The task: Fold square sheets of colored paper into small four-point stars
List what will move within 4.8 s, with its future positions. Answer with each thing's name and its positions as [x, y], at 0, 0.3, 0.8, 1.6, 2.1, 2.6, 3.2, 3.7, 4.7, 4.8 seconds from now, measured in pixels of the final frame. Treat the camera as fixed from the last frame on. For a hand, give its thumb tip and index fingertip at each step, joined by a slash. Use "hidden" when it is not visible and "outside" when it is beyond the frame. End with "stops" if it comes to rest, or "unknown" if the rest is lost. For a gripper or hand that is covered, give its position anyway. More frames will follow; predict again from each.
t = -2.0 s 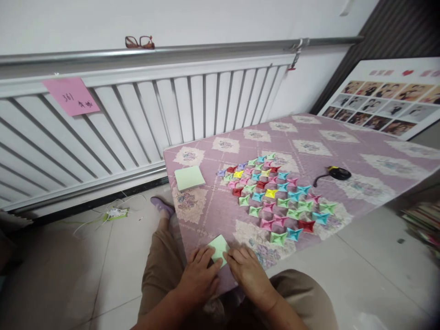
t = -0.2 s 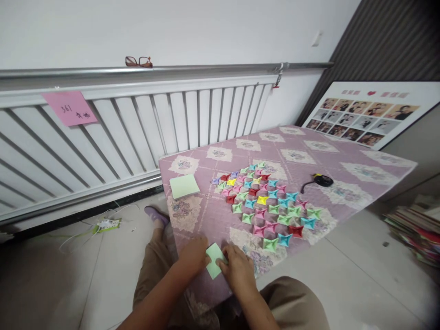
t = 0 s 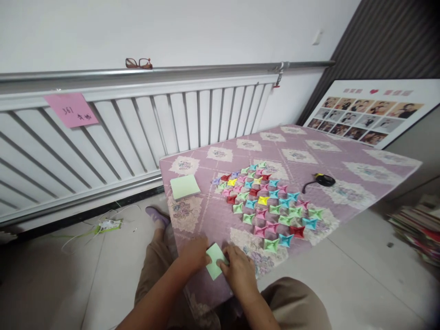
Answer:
left hand: [207, 260]/[207, 250] [207, 259]/[208, 251] [206, 260]/[212, 257] [210, 268]/[208, 270] [206, 265]/[204, 268] [208, 258]/[204, 263] [208, 259]/[203, 261] [210, 261]/[210, 258] [211, 261]/[218, 262] [210, 262]/[218, 262]
right hand: [224, 261]/[224, 255] [224, 261]/[224, 254] [223, 259]/[223, 260] [220, 266]/[219, 269] [224, 267]/[225, 270] [225, 261]/[229, 270] [225, 261]/[229, 269] [225, 261]/[228, 263] [219, 280]/[214, 264] [216, 281]/[212, 263]

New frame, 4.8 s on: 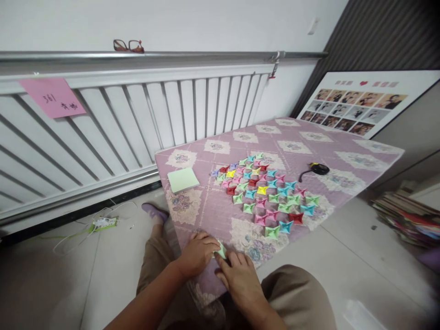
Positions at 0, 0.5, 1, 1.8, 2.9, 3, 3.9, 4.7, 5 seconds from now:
folded light green paper: [220, 251] [217, 250] [220, 249] [215, 250] [215, 252] [215, 252] [219, 260] [220, 288] [225, 292]
left hand: [214, 253]/[222, 252] [204, 252]/[210, 238] [218, 274]/[221, 254] [218, 279]/[219, 257] [203, 271]/[208, 256] [200, 266]/[206, 250] [219, 266]/[220, 254] [216, 281]/[218, 275] [225, 287]/[223, 262]
right hand: [220, 270]/[216, 253] [219, 271]/[216, 255] [229, 274]/[224, 260] [217, 239]/[220, 223] [222, 258]/[215, 249] [223, 257]/[216, 250] [221, 258]/[223, 269] [230, 291]/[214, 287] [228, 294]/[223, 300]

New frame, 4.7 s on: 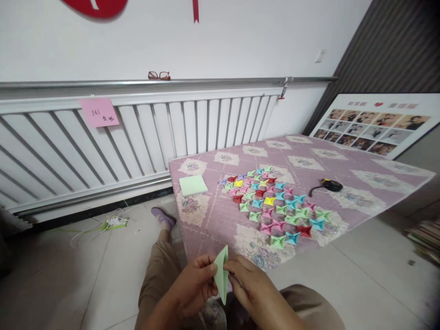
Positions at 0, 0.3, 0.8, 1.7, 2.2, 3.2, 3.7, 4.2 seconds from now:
folded light green paper: [221, 274] [226, 280] [228, 294] [227, 284] [225, 278] [229, 275] [229, 275] [226, 271]
left hand: [219, 266]/[221, 265] [227, 275]/[226, 257] [226, 285]/[234, 269] [225, 280]/[226, 282] [222, 273]/[218, 279] [228, 279]/[222, 281] [223, 285]/[222, 279] unknown
right hand: [231, 278]/[216, 273] [229, 281]/[224, 286] [230, 285]/[236, 293] [230, 277]/[228, 285] [232, 270]/[236, 281] [226, 289]/[227, 290] [232, 277]/[238, 288] [230, 276]/[238, 287]

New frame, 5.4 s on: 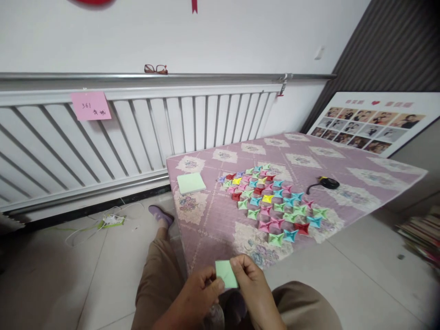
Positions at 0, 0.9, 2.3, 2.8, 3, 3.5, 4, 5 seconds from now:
folded light green paper: [226, 274] [224, 263] stops
left hand: [222, 281]/[222, 290] [228, 294]/[229, 270] [218, 259]/[219, 259] [217, 263]/[216, 267] [218, 264]/[216, 267] [218, 268]/[215, 269] [220, 278]/[225, 266] [220, 262]/[216, 259]
right hand: [231, 258]/[233, 273] [226, 248]/[227, 253] [233, 261]/[233, 265] [232, 267]/[234, 273] [232, 268]/[234, 273] [234, 271]/[230, 268] [231, 278]/[226, 265] [231, 266]/[232, 261]

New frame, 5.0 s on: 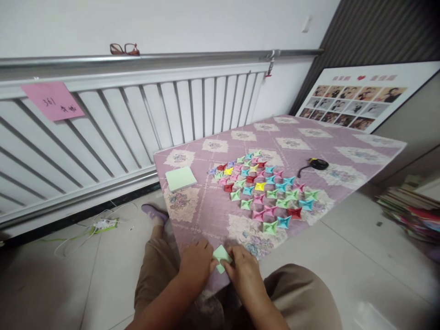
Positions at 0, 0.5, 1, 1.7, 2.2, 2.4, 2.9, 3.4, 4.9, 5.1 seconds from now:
left hand: [215, 259]/[211, 256] [213, 260]/[215, 252] [215, 257]/[216, 256] [213, 265]/[214, 267] [210, 260]/[210, 264] [210, 257]/[209, 262] [212, 254]/[208, 256] [212, 255]/[208, 255] [212, 259]/[221, 252] [211, 260]/[220, 252]
right hand: [226, 260]/[227, 256] [228, 259]/[228, 257] [227, 257]/[226, 261] [227, 267]/[223, 265] [227, 261]/[229, 264] [227, 257]/[229, 263] [226, 254]/[230, 264] [226, 255]/[231, 263] [226, 282]/[223, 265] [230, 284]/[223, 266]

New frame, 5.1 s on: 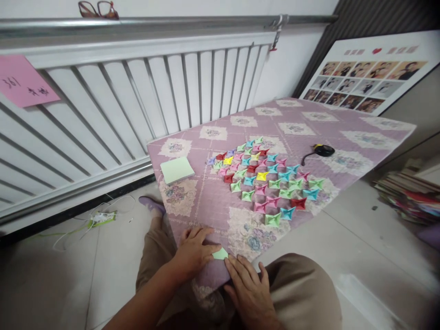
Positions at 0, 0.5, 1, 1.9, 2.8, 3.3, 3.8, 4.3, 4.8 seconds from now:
folded light green paper: [220, 254] [217, 254] [219, 254] [218, 257] [222, 275] [219, 288] [220, 297] [225, 295] [223, 298]
left hand: [211, 256]/[220, 248] [207, 256]/[217, 245] [211, 259]/[217, 253] [213, 264]/[217, 262] [218, 273]/[217, 258] [222, 293]/[221, 275] [225, 293]/[223, 278] [224, 295]/[229, 285] [223, 297]/[231, 297]
right hand: [231, 280]/[224, 263] [228, 251]/[226, 251] [228, 255]/[226, 255] [227, 263]/[227, 263] [224, 269]/[226, 270] [221, 281]/[223, 279] [218, 303]/[223, 298] [228, 291]/[230, 293] [230, 308]/[220, 309]

